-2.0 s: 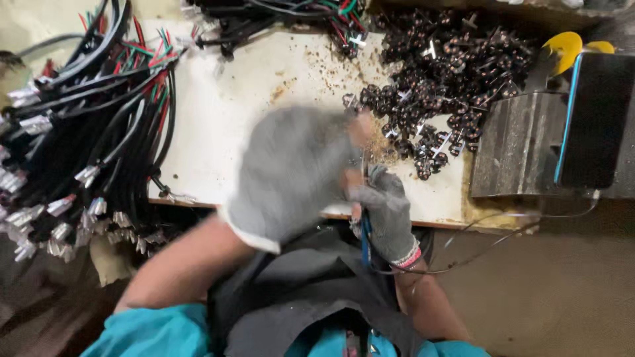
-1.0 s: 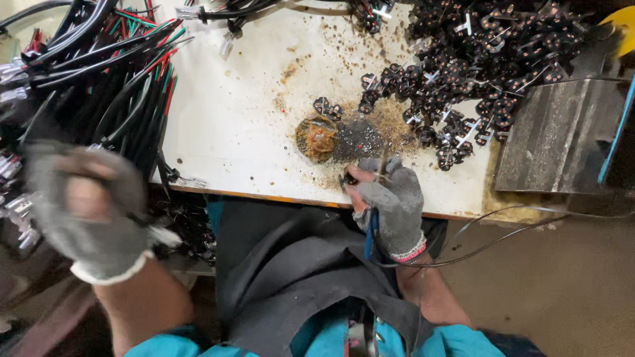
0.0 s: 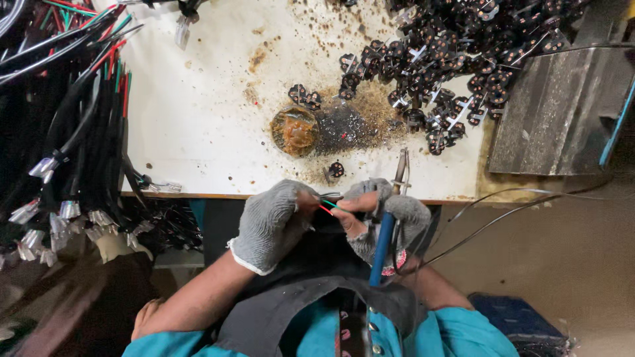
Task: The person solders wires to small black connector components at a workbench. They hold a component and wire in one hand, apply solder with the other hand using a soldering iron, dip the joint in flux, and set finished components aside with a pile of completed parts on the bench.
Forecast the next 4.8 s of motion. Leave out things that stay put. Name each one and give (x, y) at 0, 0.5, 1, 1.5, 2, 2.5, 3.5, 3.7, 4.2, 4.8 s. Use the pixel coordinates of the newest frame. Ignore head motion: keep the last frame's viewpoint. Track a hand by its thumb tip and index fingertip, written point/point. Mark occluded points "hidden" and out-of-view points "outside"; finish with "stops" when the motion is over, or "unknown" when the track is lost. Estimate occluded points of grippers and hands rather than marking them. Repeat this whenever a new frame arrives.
blue-handled soldering iron: (389, 216) (392, 211) (390, 222) (379, 199) (387, 206) (379, 206) (360, 202) (358, 200) (383, 220) (376, 236)
black cable with red and green wires: (314, 203) (318, 214) (317, 206) (314, 209) (309, 209) (307, 207) (248, 151) (271, 197) (309, 198) (313, 199)
small round black connector: (336, 170) (336, 170) (336, 170) (336, 170) (336, 170) (336, 170) (330, 183) stops
left hand: (311, 215)/(312, 206) (322, 226)/(319, 210) (314, 203)/(312, 211) (314, 219)/(312, 203) (323, 214)/(318, 211) (310, 219)/(313, 207) (273, 148)/(260, 147) (295, 192)/(286, 188) (314, 199)/(316, 190) (317, 204)/(315, 194)
right hand: (343, 208)/(352, 205) (345, 215)/(360, 201) (337, 217)/(346, 212) (332, 208)/(344, 201) (340, 210)/(346, 208) (333, 205)/(345, 203) (334, 198)/(341, 195) (329, 205)/(342, 191) (361, 230)/(367, 197) (357, 228)/(353, 213)

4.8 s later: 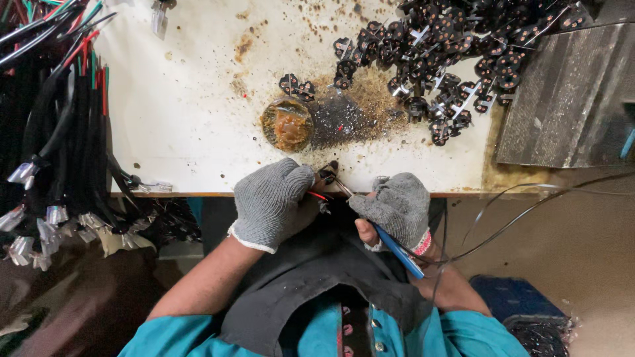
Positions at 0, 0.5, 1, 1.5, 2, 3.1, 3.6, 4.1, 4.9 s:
blue-handled soldering iron: (377, 228) (371, 232) (382, 233) (373, 234) (376, 233) (381, 189) (373, 189) (370, 202) (379, 203)
small round black connector: (327, 175) (326, 176) (328, 176) (326, 177) (328, 175) (328, 173) (330, 176) (326, 177) (326, 159)
left hand: (315, 197)/(312, 187) (318, 196)/(310, 184) (321, 192)/(307, 187) (320, 200)/(312, 184) (320, 198)/(312, 184) (319, 183)/(312, 181) (319, 191)/(312, 183) (322, 191)/(312, 178) (317, 201)/(319, 194)
right hand: (357, 221)/(353, 205) (355, 220)/(351, 216) (364, 224)/(355, 210) (356, 222)/(354, 217) (360, 217)/(357, 215) (355, 176)/(358, 159) (345, 182)/(338, 171) (333, 202)/(347, 181) (336, 194)/(339, 191)

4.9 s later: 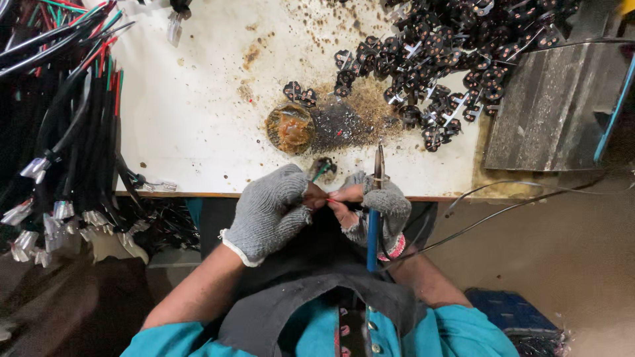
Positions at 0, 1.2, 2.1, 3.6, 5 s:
blue-handled soldering iron: (375, 208) (384, 189) (375, 190) (348, 194) (346, 190)
black cable with red and green wires: (312, 193) (245, 135) (235, 150) (303, 181) (303, 175)
small round black connector: (324, 165) (243, 93) (235, 109) (314, 178) (312, 172)
left hand: (316, 205)/(317, 199) (267, 140)/(257, 139) (266, 154)/(252, 160) (304, 188)/(296, 182) (307, 179)/(299, 175)
right hand: (334, 199)/(337, 197) (345, 179)/(378, 173) (337, 175)/(342, 173) (318, 184)/(326, 175) (318, 184)/(325, 171)

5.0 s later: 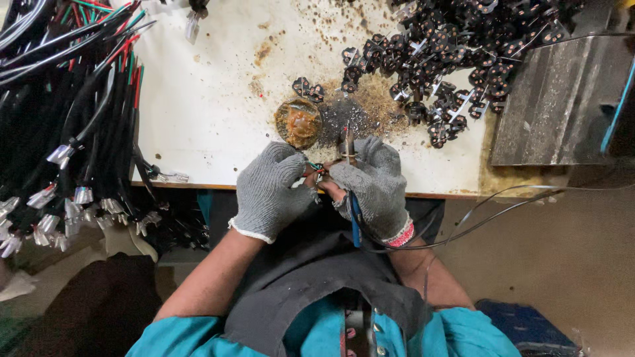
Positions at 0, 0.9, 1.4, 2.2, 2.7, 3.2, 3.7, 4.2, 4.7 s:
blue-handled soldering iron: (352, 188) (365, 225) (366, 225) (371, 224) (369, 223) (371, 224) (369, 224) (368, 224) (414, 194)
right hand: (325, 182)/(332, 169) (348, 214)/(343, 198) (349, 214)/(343, 203) (353, 212)/(349, 200) (349, 211)/(345, 199) (351, 213)/(347, 200) (350, 212)/(346, 200) (350, 213)/(346, 202) (395, 197)/(400, 172)

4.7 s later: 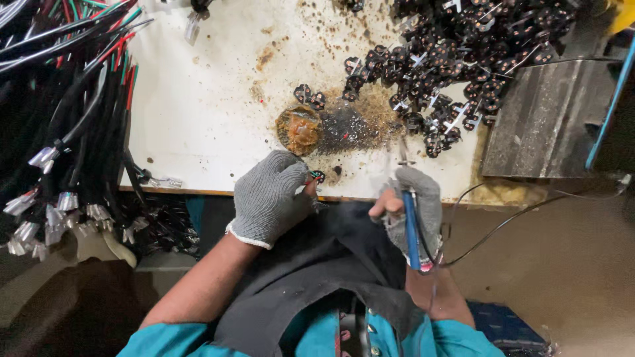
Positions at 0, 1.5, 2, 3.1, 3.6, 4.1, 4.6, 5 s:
blue-handled soldering iron: (408, 202) (368, 172) (361, 167) (359, 195) (374, 209) (373, 200) (385, 194) (383, 190)
black cable with red and green wires: (309, 181) (311, 179) (312, 179) (313, 177) (315, 178) (311, 180) (273, 193) (276, 103)
small round black connector: (317, 177) (318, 175) (318, 174) (320, 171) (321, 173) (319, 175) (309, 176) (342, 50)
left hand: (313, 183)/(304, 181) (313, 179)/(307, 176) (315, 179)/(307, 176) (315, 173)/(308, 173) (315, 179)/(309, 174) (314, 179)/(308, 177) (280, 208)/(272, 188) (278, 112)/(271, 93)
right hand: (391, 205)/(394, 180) (342, 162)/(352, 150) (344, 164)/(347, 146) (332, 180)/(331, 172) (358, 211)/(364, 174) (347, 195)/(357, 183) (356, 180)/(356, 182) (359, 173)/(352, 166)

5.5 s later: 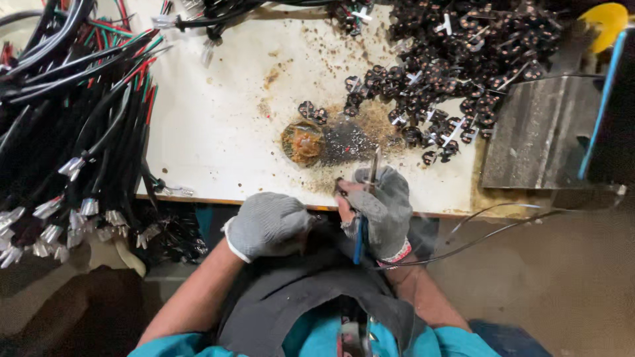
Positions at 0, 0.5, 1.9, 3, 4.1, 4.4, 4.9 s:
blue-handled soldering iron: (364, 206) (359, 210) (359, 203) (379, 230) (378, 227) (374, 223) (364, 250)
small round black connector: (340, 185) (336, 178) (334, 179) (338, 169) stops
black cable with red and green wires: hidden hidden (32, 230) (310, 222) (311, 212) (304, 227) (306, 215)
left hand: (311, 246)/(309, 235) (262, 195)/(253, 198) outside (318, 235)/(317, 218) (315, 225)/(312, 215) (310, 244)/(313, 227) (310, 226)/(316, 199)
right hand: (344, 198)/(342, 193) (346, 182)/(344, 179) (335, 187)/(338, 172) (332, 229)/(342, 220) (334, 225)/(337, 221) (333, 228)/(348, 213) (327, 228)/(336, 247)

